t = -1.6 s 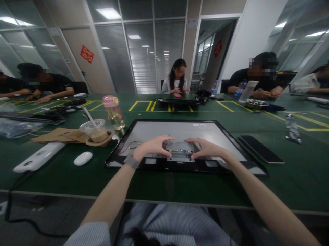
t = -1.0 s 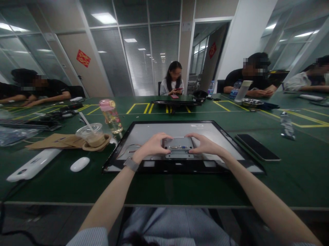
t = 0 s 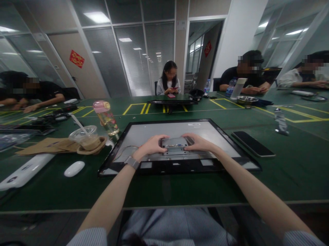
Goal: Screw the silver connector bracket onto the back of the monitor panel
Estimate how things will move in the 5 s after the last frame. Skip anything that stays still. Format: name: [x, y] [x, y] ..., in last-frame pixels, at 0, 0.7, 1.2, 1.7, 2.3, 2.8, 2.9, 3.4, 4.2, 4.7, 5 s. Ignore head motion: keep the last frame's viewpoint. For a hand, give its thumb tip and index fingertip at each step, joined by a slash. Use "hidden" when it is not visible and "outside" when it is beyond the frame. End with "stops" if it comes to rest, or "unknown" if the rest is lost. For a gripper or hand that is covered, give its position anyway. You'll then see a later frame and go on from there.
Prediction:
silver connector bracket: [176, 146] [177, 152] [176, 152] stops
orange and black screwdriver: hidden hidden hidden hidden [152, 142] [173, 141] [174, 142] [201, 124] [199, 136] stops
left hand: [166, 151]/[169, 137] [167, 158]/[170, 147] [165, 158]/[168, 143] [166, 160]/[169, 146] [151, 145]/[150, 144] [175, 138]/[170, 137] [177, 139]/[172, 139] [163, 135]/[165, 138] [183, 157]/[186, 158] [184, 157]/[184, 157] [183, 156]/[184, 156]
right hand: [184, 149]/[181, 137] [188, 158]/[184, 145] [187, 156]/[182, 141] [186, 158]/[182, 144] [186, 138]/[184, 136] [180, 147]/[168, 141] [180, 149]/[169, 145] [200, 126]/[206, 115] [198, 126]/[204, 118] stops

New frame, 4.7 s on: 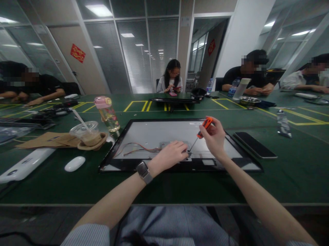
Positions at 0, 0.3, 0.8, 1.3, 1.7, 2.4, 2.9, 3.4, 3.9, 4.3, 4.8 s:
orange and black screwdriver: [200, 135] [200, 134] [200, 134] [200, 134] [200, 134] [199, 135] [198, 137] [196, 138] [195, 138] [195, 138] [193, 138]
left hand: [185, 155]/[185, 156] [185, 154]/[185, 154] [183, 151]/[186, 152] [187, 156]/[185, 158] [186, 155]/[183, 157] [185, 157]/[182, 159] [183, 151]/[182, 152] [161, 135]/[163, 135] stops
right hand: [200, 126]/[205, 118] [200, 126]/[206, 118] [199, 126]/[205, 118] [199, 126]/[204, 119] [199, 126]/[204, 119] [198, 127]/[203, 119] [196, 129]/[202, 121] [193, 131]/[198, 122] [192, 132]/[197, 124] [193, 131]/[198, 122] [192, 135]/[195, 119]

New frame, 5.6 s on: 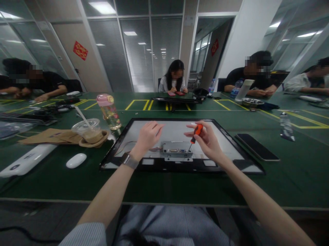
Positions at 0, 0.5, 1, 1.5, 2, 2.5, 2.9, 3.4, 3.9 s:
right hand: [194, 135]/[195, 125] [194, 135]/[195, 124] [197, 135]/[195, 123] [193, 135]/[194, 126] [197, 133]/[193, 123] [200, 130]/[196, 124] [203, 128]/[196, 120] stops

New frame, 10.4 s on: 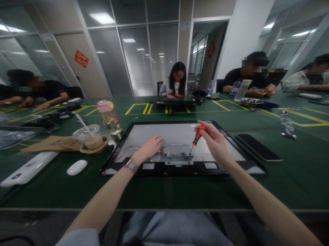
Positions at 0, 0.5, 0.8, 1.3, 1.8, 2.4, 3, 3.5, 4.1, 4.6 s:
right hand: [200, 130]/[197, 123] [200, 131]/[197, 123] [199, 132]/[197, 125] [201, 131]/[197, 126] [201, 131]/[197, 126] [201, 131]/[196, 126] [202, 130]/[196, 125] [202, 129]/[198, 129] [202, 133]/[201, 132] [203, 132]/[198, 130]

